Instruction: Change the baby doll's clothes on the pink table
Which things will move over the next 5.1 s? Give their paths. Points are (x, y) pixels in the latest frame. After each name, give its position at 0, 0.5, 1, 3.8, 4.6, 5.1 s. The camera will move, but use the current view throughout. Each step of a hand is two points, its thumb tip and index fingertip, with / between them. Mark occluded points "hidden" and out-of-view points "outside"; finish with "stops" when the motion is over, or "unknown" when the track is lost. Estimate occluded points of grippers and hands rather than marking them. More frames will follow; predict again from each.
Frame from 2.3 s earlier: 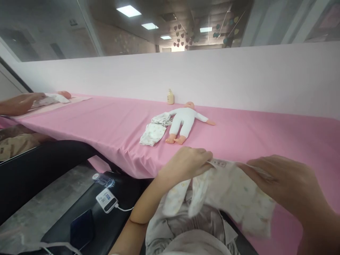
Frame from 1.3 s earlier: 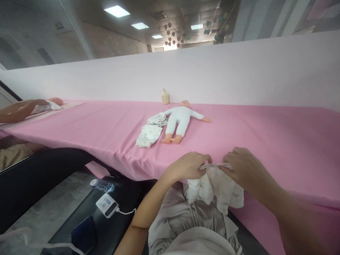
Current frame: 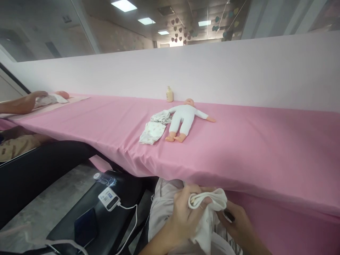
white baby pants with yellow print: (208, 212) (223, 208) (207, 199) (185, 176) (155, 132) (156, 132)
left hand: (207, 201)/(204, 198) (199, 189)/(205, 176) (191, 182)/(195, 169) (173, 170)/(186, 159) (156, 127)/(155, 129) (153, 126)/(150, 125)
right hand: (216, 208)/(214, 208) (240, 199)/(234, 193) (226, 206)/(223, 201) unknown

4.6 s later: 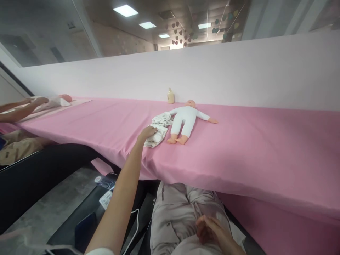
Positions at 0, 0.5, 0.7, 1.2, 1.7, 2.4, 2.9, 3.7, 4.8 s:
white baby shirt with gray print: (163, 118) (163, 118) (163, 118) (159, 119) (159, 116) (246, 125) (252, 149) (265, 145) (198, 124)
white baby pants with gray print: hidden hidden hidden hidden hidden (235, 134) (253, 159) (271, 145) (271, 145)
right hand: (204, 221)/(197, 227) (188, 210)/(188, 215) (180, 158)/(177, 158) (161, 123)/(159, 121) (161, 113)/(162, 113) (262, 124)/(257, 120) (260, 156)/(253, 145) (273, 161)/(268, 152) (203, 112)/(205, 117)

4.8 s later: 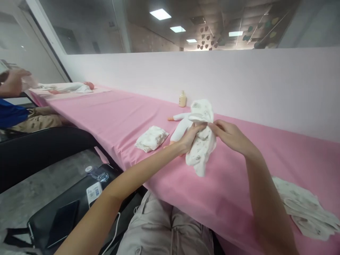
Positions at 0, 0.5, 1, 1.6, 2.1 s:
white baby shirt with gray print: (201, 138) (209, 144) (198, 160) (198, 155) (209, 163)
right hand: (208, 125)/(211, 132) (218, 121)/(217, 121) (204, 137)/(204, 135) (216, 160)/(210, 157) (219, 135)/(209, 130)

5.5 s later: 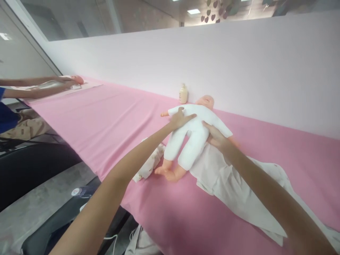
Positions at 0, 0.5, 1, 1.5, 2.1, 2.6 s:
white baby shirt with gray print: (231, 183) (231, 183) (231, 183) (210, 180) (214, 176) (204, 166)
baby doll: (194, 126) (248, 166) (248, 180) (243, 175) (251, 182) (249, 177)
left hand: (198, 114)/(185, 107) (246, 181)/(228, 141) (243, 198)/(234, 161) (222, 171)/(223, 170) (223, 156)/(220, 139) (203, 142)/(212, 132)
right hand: (202, 121)/(201, 119) (261, 157)/(255, 157) (266, 175)/(266, 173) (215, 148)/(211, 146) (230, 144)/(234, 137) (219, 149)/(214, 143)

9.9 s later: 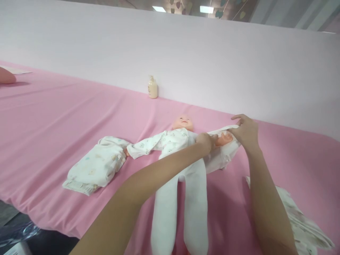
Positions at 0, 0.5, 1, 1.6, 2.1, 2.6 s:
white baby shirt with gray print: (178, 142) (178, 143) (190, 154) (192, 160) (190, 159) (188, 162)
baby doll: (184, 162) (183, 163) (182, 171) stops
right hand: (232, 130)/(230, 121) (229, 141)/(230, 142) (191, 159)/(186, 153) (184, 189)/(173, 177) (183, 187)/(174, 177) (185, 187)/(177, 178)

